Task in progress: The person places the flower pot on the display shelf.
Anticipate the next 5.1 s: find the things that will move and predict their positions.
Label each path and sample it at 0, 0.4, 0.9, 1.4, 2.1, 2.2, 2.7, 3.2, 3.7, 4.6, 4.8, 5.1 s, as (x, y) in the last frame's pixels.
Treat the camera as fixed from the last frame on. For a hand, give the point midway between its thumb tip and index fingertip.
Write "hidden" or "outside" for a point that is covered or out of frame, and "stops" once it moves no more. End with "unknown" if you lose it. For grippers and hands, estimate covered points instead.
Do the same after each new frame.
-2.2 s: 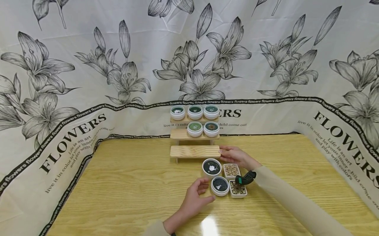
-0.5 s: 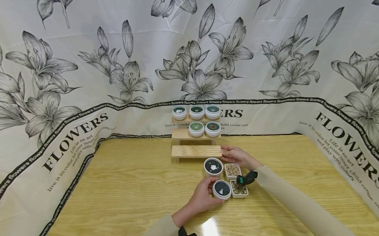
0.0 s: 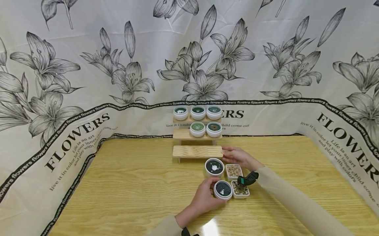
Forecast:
small round white pot with dark top: (223, 190) (220, 191) (213, 189) (204, 185) (192, 170) (191, 167) (190, 155) (187, 144) (182, 136) (181, 130) stops
left hand: (229, 190) (227, 191) (219, 189) (211, 184) (199, 169) (198, 166) (197, 154) (194, 144) (189, 135) (189, 130) stops

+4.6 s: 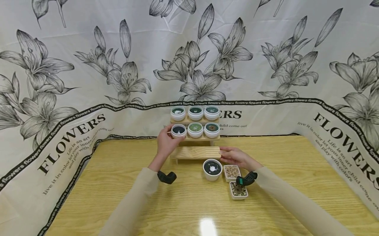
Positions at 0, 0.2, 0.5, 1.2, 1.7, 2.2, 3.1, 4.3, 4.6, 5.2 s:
left hand: (186, 131) (185, 130) (184, 130) (182, 133) (189, 146) (198, 158) (212, 170) (220, 168) stops

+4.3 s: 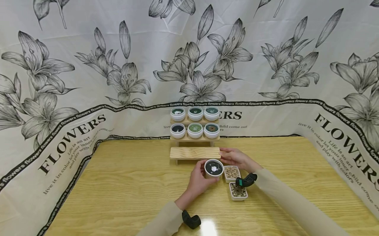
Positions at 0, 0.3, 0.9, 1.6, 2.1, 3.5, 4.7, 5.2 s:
larger round white pot with white-patched dark top: (214, 169) (213, 169) (213, 167) (211, 154) (210, 150) (213, 148) stops
left hand: (220, 169) (219, 169) (218, 167) (217, 153) (217, 150) (217, 148) (226, 169) (232, 174)

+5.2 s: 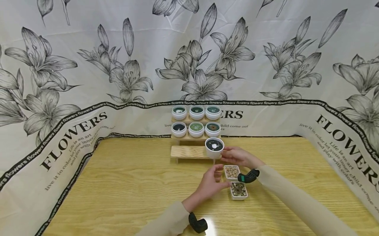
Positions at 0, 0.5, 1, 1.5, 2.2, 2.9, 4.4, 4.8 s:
square white pot with light tan pebbles: (232, 172) (232, 172) (232, 172) (232, 173) (226, 174) (216, 175) (195, 153) (195, 151)
left hand: (233, 173) (234, 172) (233, 171) (234, 171) (228, 174) (219, 174) (198, 154) (198, 151)

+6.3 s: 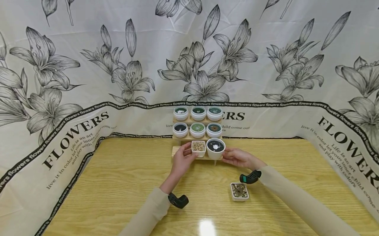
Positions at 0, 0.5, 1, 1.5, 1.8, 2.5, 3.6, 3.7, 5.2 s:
square white pot with dark brown pebbles: (239, 191) (239, 191) (239, 191) (239, 191) (239, 191) (239, 191) (238, 191) (238, 191) (203, 179)
left hand: (200, 148) (199, 153) (200, 160) (214, 174) (224, 181) (239, 187) (242, 191) (242, 190) (207, 177)

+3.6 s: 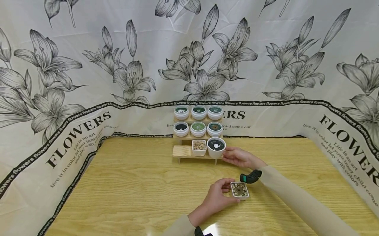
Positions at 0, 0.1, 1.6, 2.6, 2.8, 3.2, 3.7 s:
square white pot with dark brown pebbles: (239, 190) (239, 190) (204, 178) (188, 167) (183, 159) (179, 152) (182, 149)
left hand: (242, 189) (242, 189) (207, 176) (192, 166) (187, 158) (183, 151) (186, 148)

